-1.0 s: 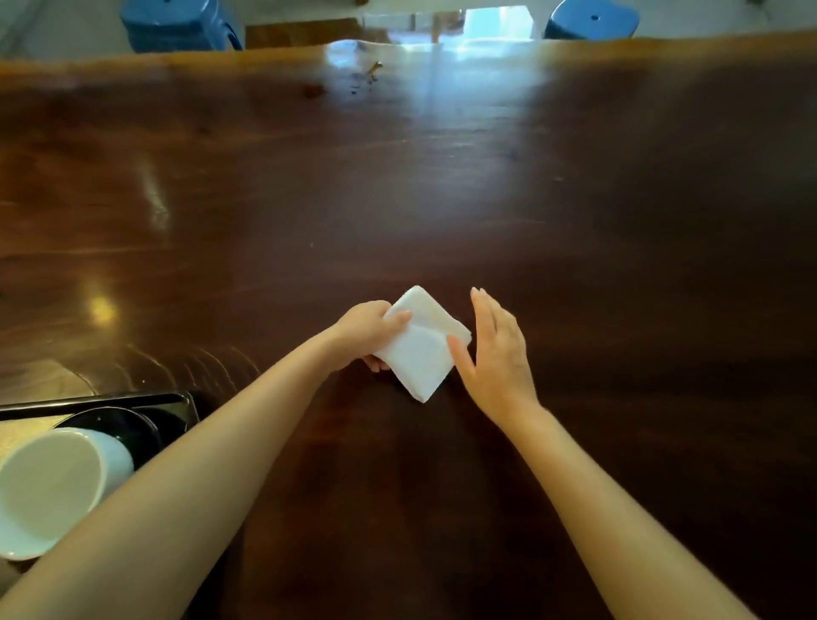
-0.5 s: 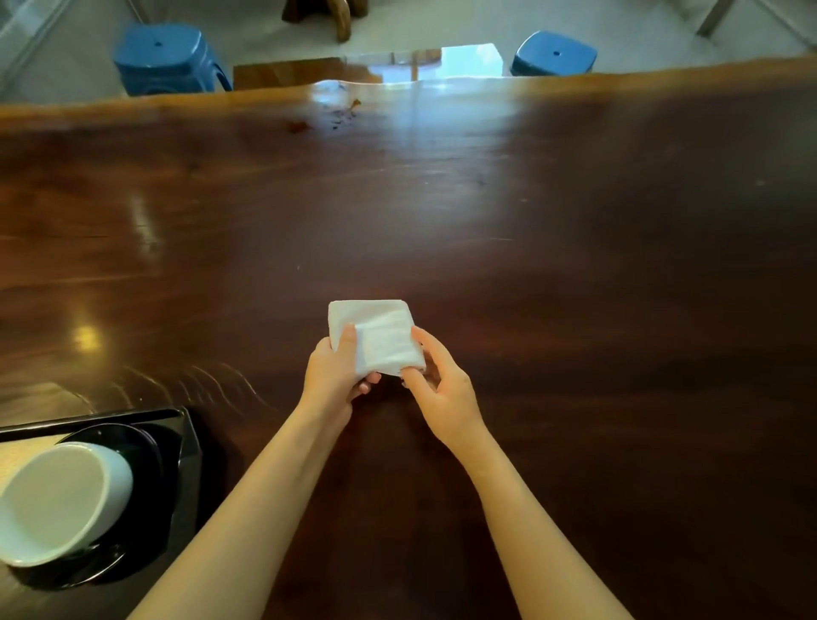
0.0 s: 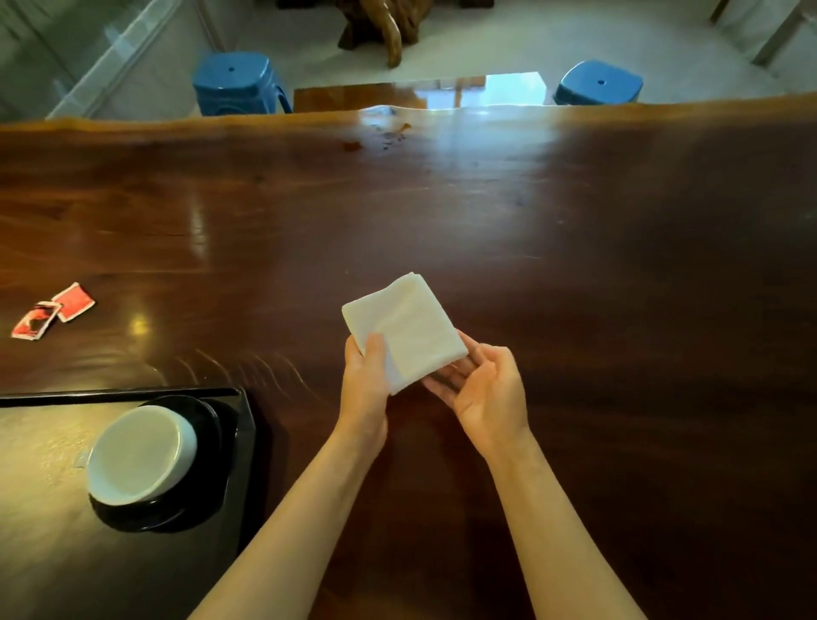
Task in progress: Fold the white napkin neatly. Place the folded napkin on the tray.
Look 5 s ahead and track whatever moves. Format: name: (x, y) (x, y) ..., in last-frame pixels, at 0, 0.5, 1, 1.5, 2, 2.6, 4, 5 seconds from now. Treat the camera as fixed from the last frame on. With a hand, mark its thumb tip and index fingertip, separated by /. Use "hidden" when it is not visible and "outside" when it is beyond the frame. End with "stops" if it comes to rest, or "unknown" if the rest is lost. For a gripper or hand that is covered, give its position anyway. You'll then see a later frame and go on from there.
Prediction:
white paper napkin: (406, 331) (407, 332) (402, 379) (401, 382) (399, 383) (341, 352) (78, 450) (78, 454)
left hand: (379, 330)/(380, 321) (358, 309)/(373, 304) (357, 331)/(371, 322) (334, 329)/(350, 329) (350, 331)/(354, 333) (286, 293)/(293, 330) outside outside
right hand: (472, 340)/(443, 328) (450, 315)/(441, 325) (425, 297)/(408, 295) (408, 325)/(400, 320) (410, 308)/(416, 348) (288, 246)/(326, 286) (30, 484)/(45, 484) (5, 464)/(36, 433)

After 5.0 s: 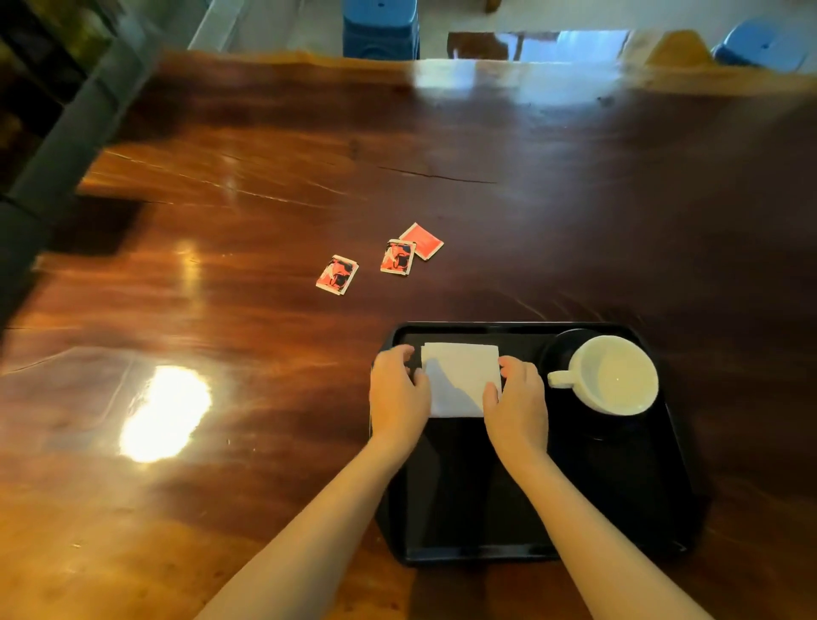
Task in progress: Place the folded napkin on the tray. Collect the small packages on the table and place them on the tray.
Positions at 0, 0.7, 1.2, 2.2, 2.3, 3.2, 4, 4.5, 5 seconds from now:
red and black printed packet: (397, 257) (395, 256) (394, 260) (411, 244) (411, 245) (477, 374) (555, 479) (550, 480) (547, 485)
red and black printed packet: (337, 275) (341, 269) (342, 274) (350, 287) (352, 285) (434, 375) (515, 481) (509, 487) (515, 492)
red packet with white edges: (421, 240) (421, 240) (421, 240) hidden hidden (452, 372) (536, 483) (531, 485) (530, 490)
left hand: (415, 365)/(407, 341) (340, 272)/(322, 256) (339, 272)/(333, 257) (345, 286)/(340, 272) (348, 285)/(339, 271) (450, 380)/(435, 357) (509, 467)/(499, 447) (505, 475)/(495, 451) (540, 513)/(525, 454)
right hand: (493, 379)/(504, 354) (400, 255)/(407, 230) (396, 253)/(396, 238) (424, 248)/(423, 246) (419, 234)/(411, 239) (473, 380)/(472, 362) (566, 484)/(564, 464) (561, 488)/(559, 463) (555, 489)/(564, 463)

